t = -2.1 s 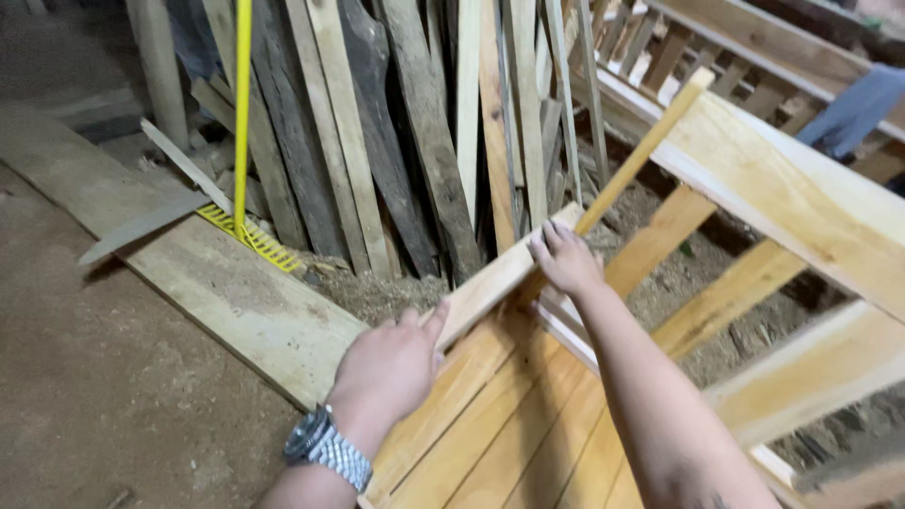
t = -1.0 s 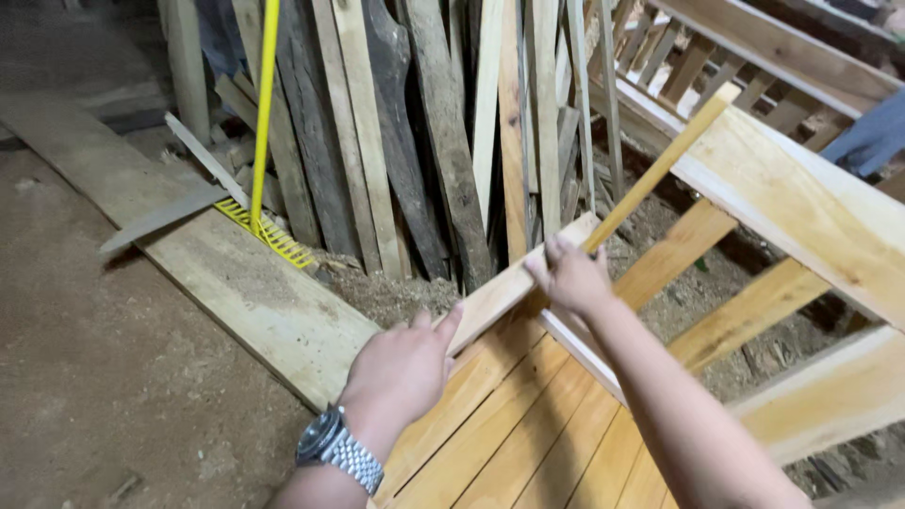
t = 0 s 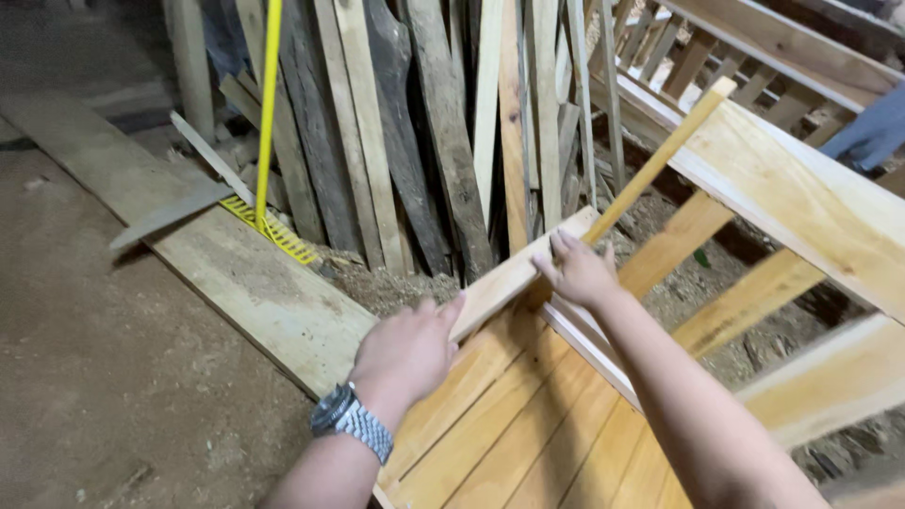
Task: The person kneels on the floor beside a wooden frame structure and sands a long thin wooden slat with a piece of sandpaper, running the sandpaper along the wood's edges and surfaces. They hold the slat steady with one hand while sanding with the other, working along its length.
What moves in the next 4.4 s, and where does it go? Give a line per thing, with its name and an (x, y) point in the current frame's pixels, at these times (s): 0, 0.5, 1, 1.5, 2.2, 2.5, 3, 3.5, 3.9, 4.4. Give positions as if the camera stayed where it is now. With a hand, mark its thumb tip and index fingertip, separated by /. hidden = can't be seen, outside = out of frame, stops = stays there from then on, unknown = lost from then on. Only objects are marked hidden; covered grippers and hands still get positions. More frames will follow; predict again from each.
small dark sandpaper piece: (557, 252) (569, 253) (582, 254) (554, 257) (541, 261) (544, 260) (542, 267) (539, 267) (536, 258) (528, 263)
left hand: (449, 347)/(455, 298) (446, 348)/(450, 300) (449, 353)/(461, 305) (444, 342)/(461, 298) (441, 346)/(456, 295) (441, 342)/(458, 295) (446, 344)/(461, 297) (458, 338)/(447, 277) stops
right hand: (536, 259)/(554, 234) (540, 256)/(562, 233) (526, 261)/(546, 234) (499, 270)/(521, 239) (497, 280)/(512, 248) (486, 281)/(509, 246) (483, 292)/(508, 252) (480, 295)/(504, 254) (474, 276)/(500, 239) (466, 287)/(490, 248)

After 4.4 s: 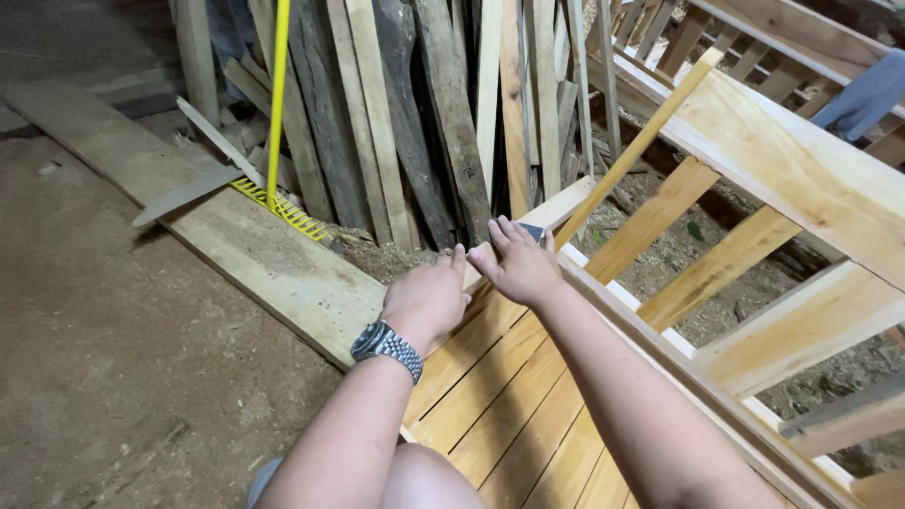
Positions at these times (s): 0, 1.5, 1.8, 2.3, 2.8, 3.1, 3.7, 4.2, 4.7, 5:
small dark sandpaper piece: (530, 233) (563, 238) hidden hidden hidden hidden (542, 244) (537, 247) (527, 254) (523, 237)
right hand: (472, 257)/(494, 220) (500, 243)/(524, 218) (514, 258)/(537, 230) (519, 248)/(541, 221) (524, 246)/(544, 218) (514, 240)/(542, 213) (493, 276)/(513, 235) (484, 278)/(503, 238) (469, 282)/(491, 241) (468, 249)/(486, 221)

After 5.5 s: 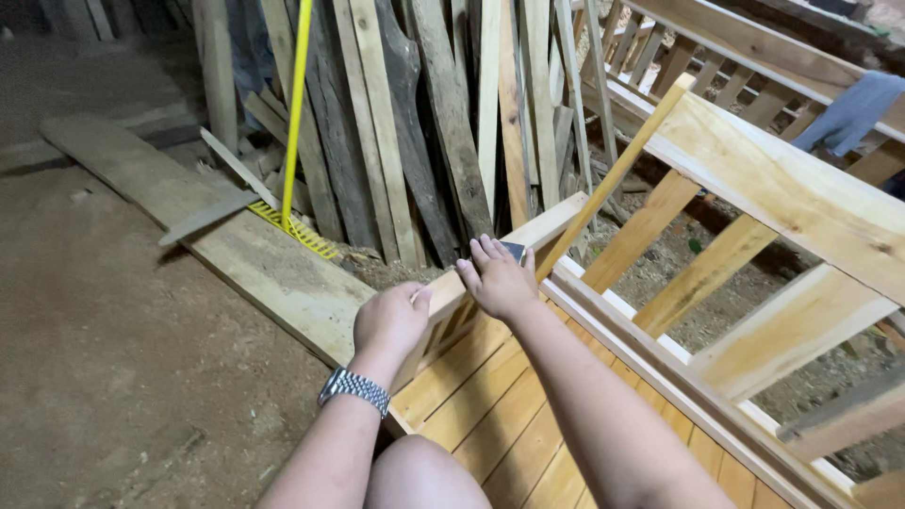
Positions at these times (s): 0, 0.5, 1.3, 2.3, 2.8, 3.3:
small dark sandpaper piece: (512, 252) (519, 257) (448, 299) (544, 259) (535, 247) (532, 246)
left hand: (427, 293)/(421, 293) (399, 294)/(409, 300) (398, 296)/(391, 303) (438, 329)/(453, 282) (437, 331)/(435, 276) (440, 327)/(437, 276)
right hand: (460, 264)/(476, 239) (465, 266)/(483, 241) (441, 360)/(417, 295) (508, 307)/(501, 249) (518, 274)/(507, 230) (514, 279)/(502, 231)

